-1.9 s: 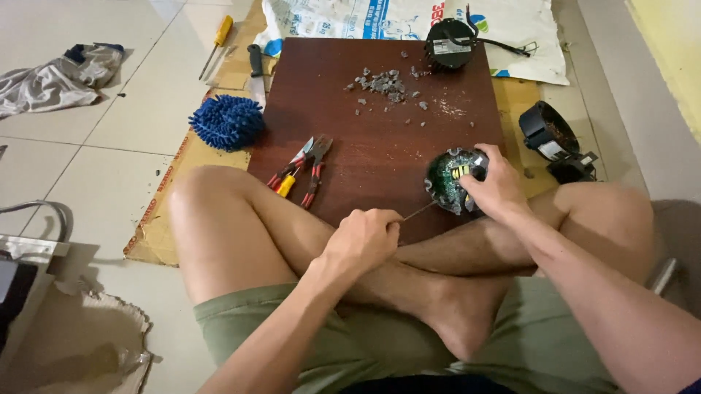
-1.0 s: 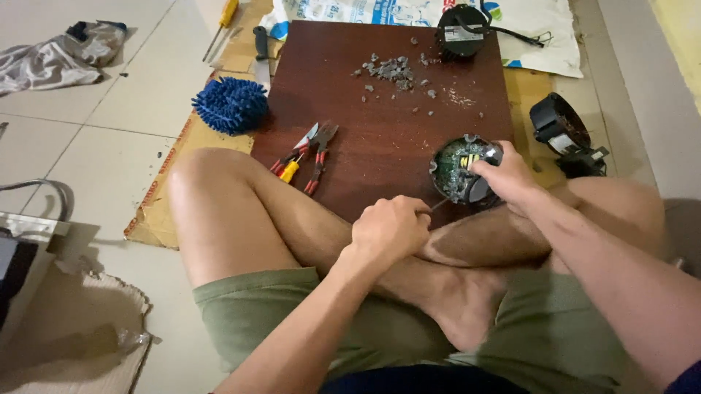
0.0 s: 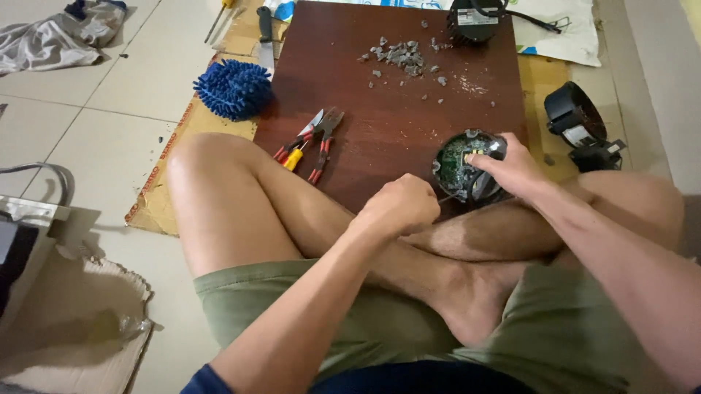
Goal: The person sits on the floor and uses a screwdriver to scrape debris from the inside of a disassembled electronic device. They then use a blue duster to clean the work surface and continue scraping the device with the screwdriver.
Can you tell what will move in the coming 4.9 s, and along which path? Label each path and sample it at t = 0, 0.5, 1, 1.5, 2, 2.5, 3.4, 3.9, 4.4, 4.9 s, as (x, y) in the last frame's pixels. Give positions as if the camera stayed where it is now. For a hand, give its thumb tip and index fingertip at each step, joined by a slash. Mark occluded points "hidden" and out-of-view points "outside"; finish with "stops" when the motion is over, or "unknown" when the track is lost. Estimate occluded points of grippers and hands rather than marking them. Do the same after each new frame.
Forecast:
round black device with green circuit board: (469, 166) (471, 160) (466, 160) (470, 159) (482, 156) (479, 157) (468, 164) (469, 164) (469, 163) (464, 167)
screwdriver with thin metal shaft: (442, 200) (444, 203) (439, 199) (448, 199) (458, 201) (456, 202) (439, 210) (440, 215) (438, 212) (446, 206)
left hand: (428, 208)/(435, 213) (430, 215)/(435, 213) (424, 203)/(434, 208) (438, 210)/(443, 212) (452, 232)/(452, 226) (445, 221)/(453, 217) (425, 217)/(435, 215) (424, 222)/(433, 221) (421, 221)/(429, 218) (422, 234)/(430, 229)
right hand: (467, 163)/(492, 142) (468, 155)/(494, 136) (466, 154)/(493, 134) (470, 155)/(494, 138) (483, 147)/(510, 140) (479, 150)/(511, 143) (466, 159)/(493, 142) (468, 160)/(492, 147) (466, 159)/(489, 145) (463, 163)/(487, 140)

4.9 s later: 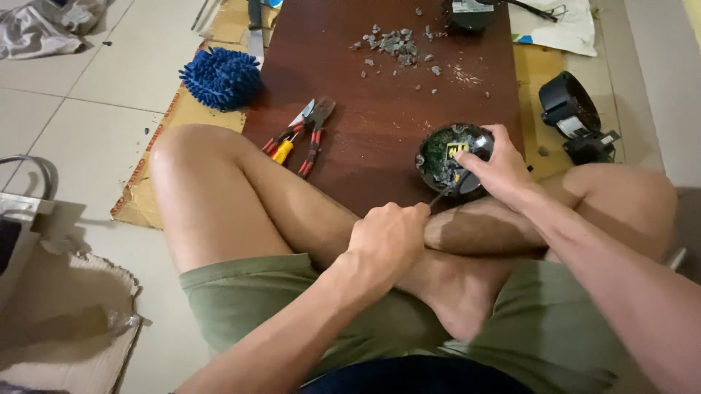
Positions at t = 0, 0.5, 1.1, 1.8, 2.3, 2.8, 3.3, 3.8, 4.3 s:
screwdriver with thin metal shaft: (435, 200) (444, 191) (424, 197) (431, 196) (449, 199) (438, 201) stops
left hand: (410, 229)/(418, 224) (430, 200)/(438, 203) (414, 200)/(420, 198) (420, 210)/(429, 204) (446, 211)/(449, 205) (428, 213)/(428, 205) stops
right hand: (453, 156)/(478, 132) (460, 149)/(482, 133) stops

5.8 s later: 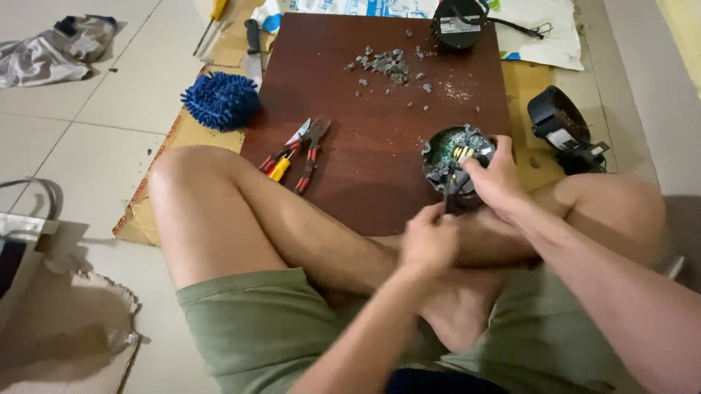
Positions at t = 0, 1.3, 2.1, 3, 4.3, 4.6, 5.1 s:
round black device with green circuit board: (459, 162) (449, 172) (455, 167) (444, 169) (458, 165) (453, 165) (451, 166)
screwdriver with thin metal shaft: (447, 197) (419, 209) (432, 209) (418, 203) (420, 212) (430, 208) (440, 199)
left hand: (451, 213)/(450, 206) (414, 221)/(420, 211) (430, 222)/(430, 213) (412, 220)/(418, 210) (410, 230)/(417, 224) (417, 227)/(425, 220) (442, 222)/(445, 215)
right hand: (461, 160)/(487, 136) (445, 168)/(466, 158) (450, 163)/(471, 157) (449, 165)/(467, 144) (459, 169)/(485, 150) (454, 170)/(479, 146) (454, 162)/(481, 144)

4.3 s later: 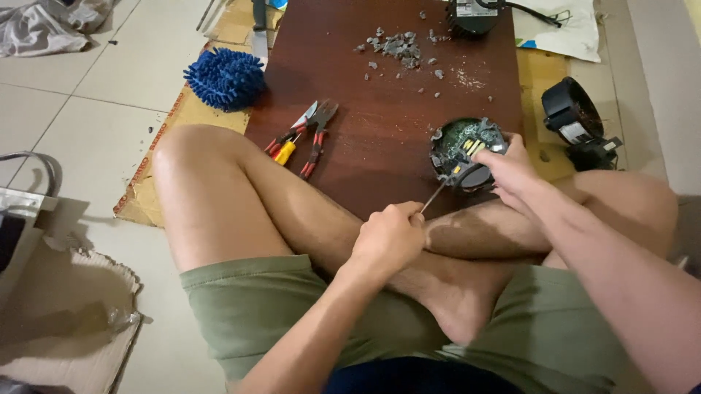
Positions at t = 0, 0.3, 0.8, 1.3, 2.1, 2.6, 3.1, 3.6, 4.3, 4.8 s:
round black device with green circuit board: (468, 154) (462, 155) (461, 155) (473, 147) (458, 157) (449, 159) (451, 159) (455, 157) stops
screwdriver with thin metal shaft: (429, 201) (440, 197) (450, 189) (466, 191) (463, 198) (404, 201) (417, 207) (436, 197) (435, 180) (425, 200)
left hand: (418, 219)/(425, 214) (426, 216)/(433, 209) (452, 211)/(454, 205) (471, 218)/(466, 201) (474, 219)/(461, 203) (398, 219)/(410, 206) (403, 226)/(418, 214) (439, 230)/(431, 216) (442, 195)/(441, 182) (411, 217)/(426, 204)
right hand: (469, 158)/(496, 140) (464, 159)/(490, 136) (463, 152)/(491, 133) (469, 143)/(505, 139) (457, 147)/(490, 142) (449, 150)/(478, 144) (447, 149)/(476, 142) (448, 145)/(475, 140) (456, 142)/(480, 153) (450, 145)/(475, 145)

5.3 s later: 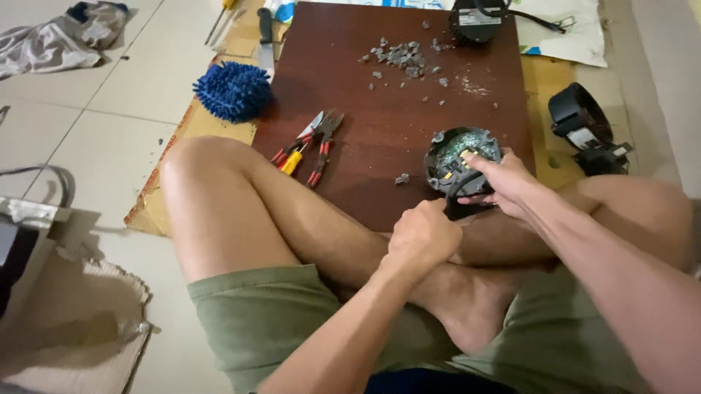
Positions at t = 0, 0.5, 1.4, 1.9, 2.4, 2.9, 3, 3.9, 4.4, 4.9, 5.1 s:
round black device with green circuit board: (462, 163) (471, 157) (469, 163) (459, 164) (456, 165) (452, 164) (450, 166) (454, 179) (450, 181) (455, 184) (458, 183)
screwdriver with thin metal shaft: (448, 197) (466, 195) (440, 185) (424, 209) (420, 210) (424, 202) (427, 201) (429, 218) (429, 225) stops
left hand: (452, 224)/(451, 214) (477, 221)/(467, 203) (442, 212)/(437, 195) (408, 227)/(420, 214) (402, 225)/(417, 218) (406, 223)/(419, 217) (414, 214)/(415, 215) (427, 238)/(429, 220) (441, 241)/(431, 235) (417, 257)/(432, 235) (425, 250)/(434, 238)
right hand: (465, 152)/(490, 151) (473, 150)/(496, 160) (461, 154)/(491, 166) (461, 154)/(490, 151) (458, 157)/(485, 149) (454, 151)/(476, 146) (457, 149)/(474, 148) (448, 161)/(474, 158) (432, 162)/(436, 147) (450, 140)/(451, 148) (452, 139)/(459, 145)

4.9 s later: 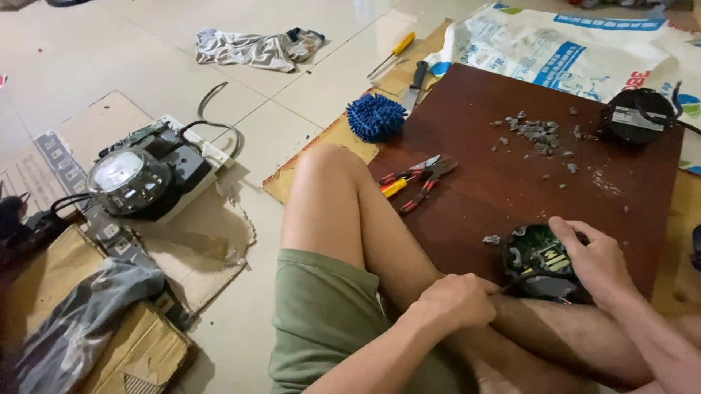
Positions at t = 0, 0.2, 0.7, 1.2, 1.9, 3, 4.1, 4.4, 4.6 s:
round black device with green circuit board: (544, 263) (548, 264) (550, 262) (533, 261) (546, 261) (568, 248) (556, 254) stops
screwdriver with thin metal shaft: (503, 290) (503, 289) (517, 287) (503, 282) (505, 271) (489, 250) (503, 282) (505, 282) (507, 277)
left hand: (479, 306)/(502, 297) (490, 303)/(503, 301) (505, 312)/(511, 304) (491, 298)/(483, 301) (489, 278)/(500, 278) (479, 259)/(480, 254) (474, 288)/(491, 291) (474, 291)/(490, 292) (477, 285)/(487, 290)
right hand: (554, 219)/(553, 228) (556, 218)/(563, 229) (580, 220)/(583, 248) (553, 216)/(552, 233) (572, 220)/(580, 240) (578, 244)/(618, 236) (553, 263)/(599, 239) (553, 263)/(600, 240) (546, 261)/(596, 243)

